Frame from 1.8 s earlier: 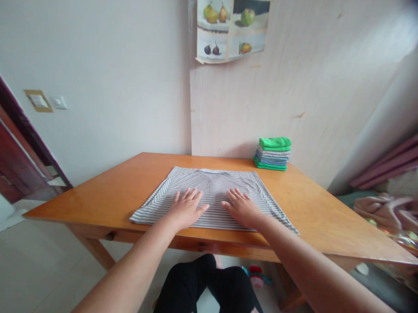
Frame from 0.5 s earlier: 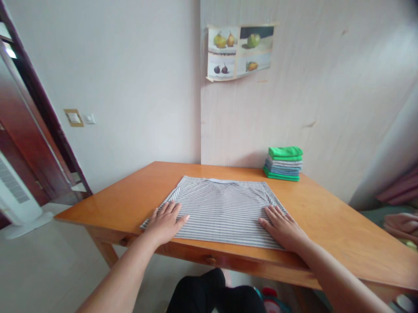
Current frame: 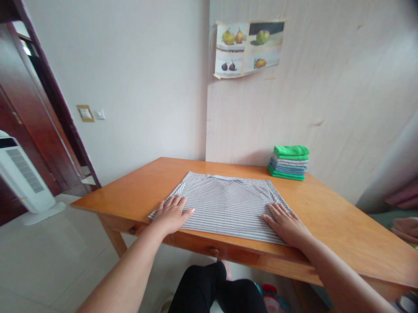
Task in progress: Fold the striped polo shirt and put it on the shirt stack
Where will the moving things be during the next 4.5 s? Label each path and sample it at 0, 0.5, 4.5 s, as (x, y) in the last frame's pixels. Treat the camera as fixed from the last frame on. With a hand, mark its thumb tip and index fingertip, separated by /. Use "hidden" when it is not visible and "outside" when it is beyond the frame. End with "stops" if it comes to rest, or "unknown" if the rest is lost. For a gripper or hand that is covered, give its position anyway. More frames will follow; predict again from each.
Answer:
right hand: (265, 219)/(267, 207) (263, 217)/(267, 206) (267, 178)/(262, 177)

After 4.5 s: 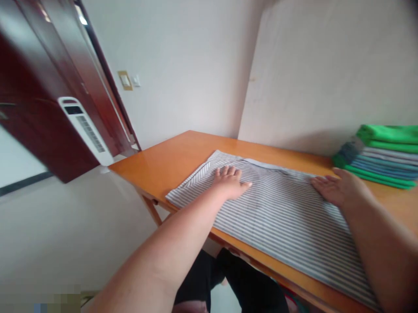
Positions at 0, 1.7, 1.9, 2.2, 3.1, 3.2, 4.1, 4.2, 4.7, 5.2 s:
gray and white striped polo shirt: (269, 209) (282, 196) (285, 196) (285, 196) (287, 196) (289, 197) (296, 194) (295, 194) (293, 194) (290, 193)
left hand: (253, 183)/(242, 172) (281, 170)/(283, 172) (285, 170)/(282, 172) (288, 173)/(282, 172) (288, 177)/(288, 176) (289, 178)/(289, 175) (290, 178)/(291, 176) (291, 178)/(291, 176) (285, 178)/(290, 165) (282, 174)/(289, 172)

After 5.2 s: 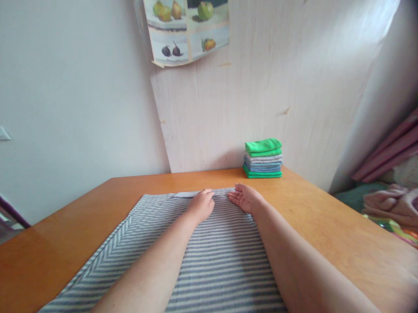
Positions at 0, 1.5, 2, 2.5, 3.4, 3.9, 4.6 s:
left hand: (210, 200)/(216, 195) (211, 203)/(214, 188) (209, 200)/(210, 186) (178, 203)/(179, 200) unknown
right hand: (236, 186)/(235, 187) (225, 190)/(224, 187) (211, 211)/(214, 199) stops

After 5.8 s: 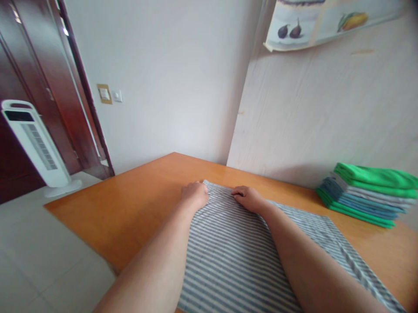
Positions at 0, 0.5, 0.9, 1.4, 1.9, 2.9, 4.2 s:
left hand: (205, 195)/(207, 195) (204, 196)/(206, 196) (206, 194)/(206, 195) (205, 193)/(203, 195) (202, 193)/(199, 196) (223, 203)/(222, 197) (231, 207)/(227, 195)
right hand: (237, 197)/(231, 197) (238, 197)/(235, 197) (237, 197)/(235, 197) (235, 196)/(235, 197) (235, 197)/(234, 197) (234, 197)/(234, 197) (272, 194)/(270, 196)

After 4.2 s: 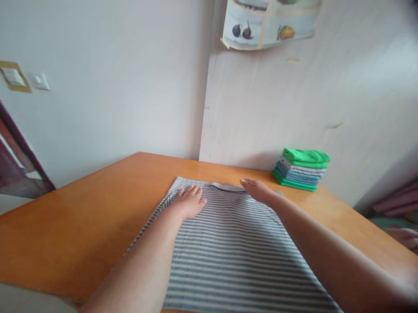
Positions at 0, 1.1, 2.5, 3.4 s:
left hand: (206, 200)/(201, 190) (202, 198)/(199, 188) (151, 259)/(153, 257) (164, 289)/(164, 292)
right hand: (239, 182)/(239, 184) (272, 210)/(273, 199) (358, 309)/(338, 284) outside

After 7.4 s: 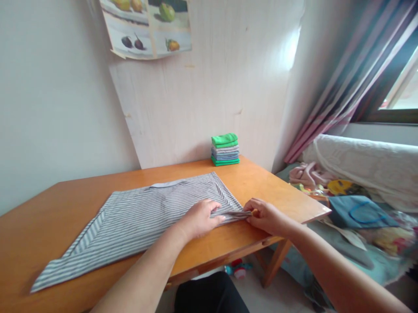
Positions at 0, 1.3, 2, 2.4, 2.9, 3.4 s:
left hand: (223, 220)/(222, 209) (221, 212)/(231, 210) (221, 210)/(228, 206) (225, 232)/(225, 214) (227, 238)/(220, 214) (222, 236)/(215, 213)
right hand: (251, 219)/(246, 215) (244, 194)/(242, 197) (248, 208)/(243, 196) (235, 224)/(229, 206) (224, 229)/(222, 207) (224, 233)/(221, 210)

